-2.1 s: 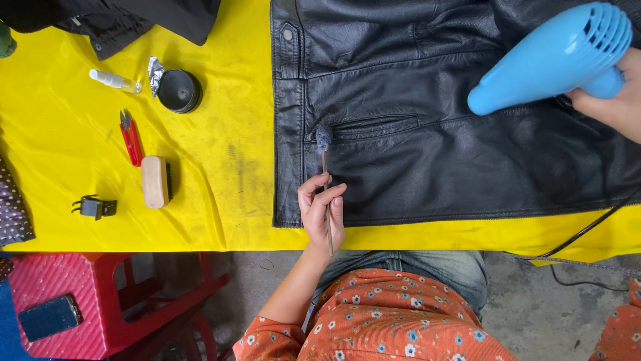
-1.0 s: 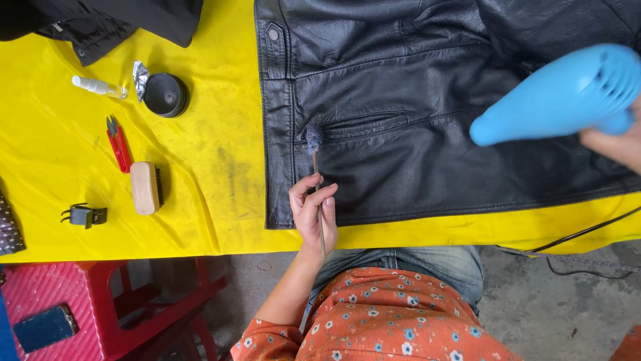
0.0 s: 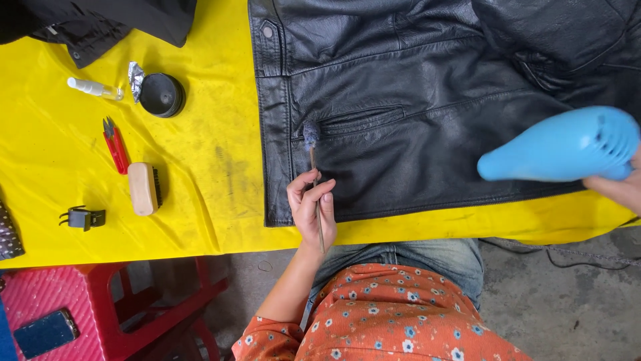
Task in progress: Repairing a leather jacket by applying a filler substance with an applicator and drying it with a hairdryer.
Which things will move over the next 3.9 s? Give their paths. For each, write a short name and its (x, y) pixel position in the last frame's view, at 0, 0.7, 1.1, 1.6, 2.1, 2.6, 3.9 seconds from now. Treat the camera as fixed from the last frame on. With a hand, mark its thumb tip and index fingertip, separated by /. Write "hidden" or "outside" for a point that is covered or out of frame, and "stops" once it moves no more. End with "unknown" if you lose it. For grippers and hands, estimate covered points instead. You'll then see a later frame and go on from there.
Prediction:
blue hairdryer: (568, 147) (428, 114) (600, 92) (469, 107) (499, 135) (590, 146) (531, 177)
right hand: (582, 172)/(586, 137) (464, 138)/(466, 116) (580, 126)/(598, 95) (493, 138)/(513, 132) (518, 163)/(538, 161) (584, 174)/(598, 140) (541, 207)/(552, 198)

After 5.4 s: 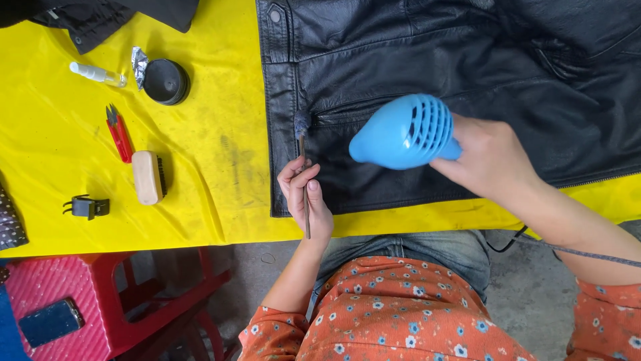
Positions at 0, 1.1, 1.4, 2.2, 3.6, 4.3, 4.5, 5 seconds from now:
blue hairdryer: (406, 132) (430, 144) (522, 111) (501, 125) (491, 129) (592, 138) (507, 134) (575, 101)
right hand: (435, 148)/(447, 142) (456, 162)/(473, 156) (531, 141)/(562, 150) (522, 153)/(548, 153) (518, 149)/(544, 144) (591, 167)/(603, 139) (524, 158)/(553, 158) (579, 130)/(604, 144)

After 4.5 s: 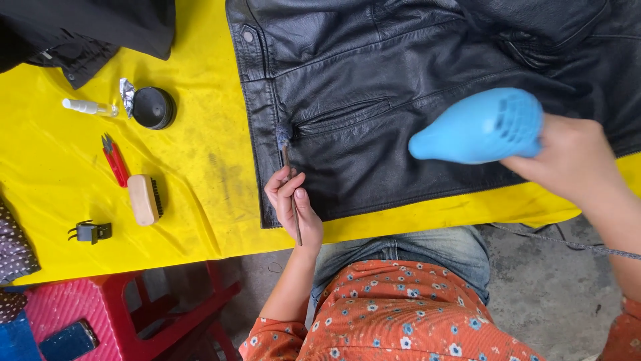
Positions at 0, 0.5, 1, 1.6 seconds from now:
blue hairdryer: (483, 127) (545, 89) (384, 83) (425, 64)
right hand: (501, 151)/(529, 148) (553, 118)/(578, 130) (416, 106)/(423, 98) (446, 96)/(463, 93)

